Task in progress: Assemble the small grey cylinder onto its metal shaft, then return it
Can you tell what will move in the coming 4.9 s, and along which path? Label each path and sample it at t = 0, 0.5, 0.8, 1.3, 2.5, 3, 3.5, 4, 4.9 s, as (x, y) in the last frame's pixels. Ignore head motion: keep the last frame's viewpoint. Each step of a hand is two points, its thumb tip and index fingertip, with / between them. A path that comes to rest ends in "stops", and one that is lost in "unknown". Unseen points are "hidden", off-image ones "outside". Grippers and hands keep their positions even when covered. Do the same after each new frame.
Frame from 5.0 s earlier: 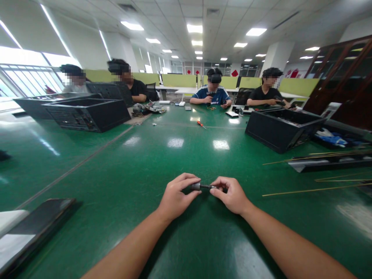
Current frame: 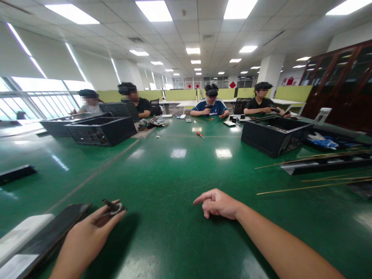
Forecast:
grey cylinder with metal shaft: (115, 207) (195, 183) (198, 188) stops
small black coil spring: (108, 203) (201, 181) (206, 190) stops
left hand: (129, 206)/(126, 200) (200, 188)/(201, 179) (201, 194)/(204, 183) stops
right hand: (200, 209)/(193, 205) (211, 194)/(207, 177) (207, 196)/(204, 184) (207, 195)/(206, 188) (207, 193)/(207, 190) stops

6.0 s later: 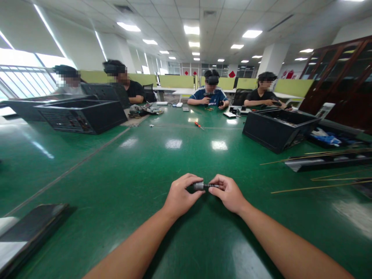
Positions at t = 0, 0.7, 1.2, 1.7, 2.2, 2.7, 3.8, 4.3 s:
grey cylinder with metal shaft: (199, 186) (198, 184) (197, 183) (196, 183) (196, 183) (195, 182) (128, 199) hidden
small black coil spring: (210, 186) (211, 184) (213, 183) (214, 183) (215, 182) (215, 181) (224, 172) (209, 186)
left hand: (203, 191)/(204, 182) (202, 189)/(203, 181) (201, 188)/(202, 179) (200, 188)/(201, 178) (200, 188)/(200, 179) (200, 187)/(200, 178) (142, 200)/(133, 189) (146, 223)/(141, 204)
right hand: (210, 190)/(211, 187) (209, 188)/(210, 186) (210, 186)/(211, 184) (211, 182)/(213, 185) (211, 184)/(213, 183) (212, 183)/(214, 182) (227, 165)/(223, 173) (210, 183)/(210, 191)

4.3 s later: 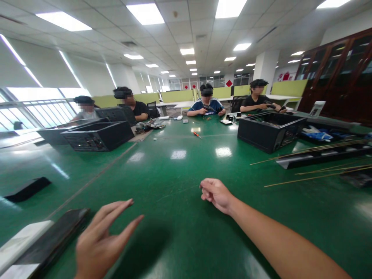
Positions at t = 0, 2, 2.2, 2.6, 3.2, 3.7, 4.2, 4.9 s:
grey cylinder with metal shaft: hidden hidden (181, 178) (195, 188) (196, 187) stops
small black coil spring: (201, 186) hidden (180, 173) (202, 186) (204, 186) stops
right hand: (201, 183)/(203, 190) (201, 190)/(197, 183) (208, 182)/(208, 171) (207, 192)/(204, 177) (205, 194)/(202, 184) (204, 192)/(202, 187) (204, 190)/(202, 187) (203, 189)/(202, 187)

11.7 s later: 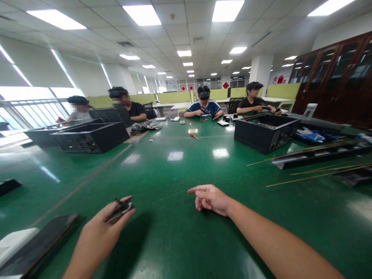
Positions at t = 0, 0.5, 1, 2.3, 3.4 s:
grey cylinder with metal shaft: (159, 210) (194, 194) (193, 192) stops
small black coil spring: (182, 194) (201, 192) (202, 191) stops
right hand: (196, 194)/(189, 194) (204, 197)/(198, 179) (202, 197)/(198, 188) (200, 193)/(199, 190) (200, 192)/(200, 191)

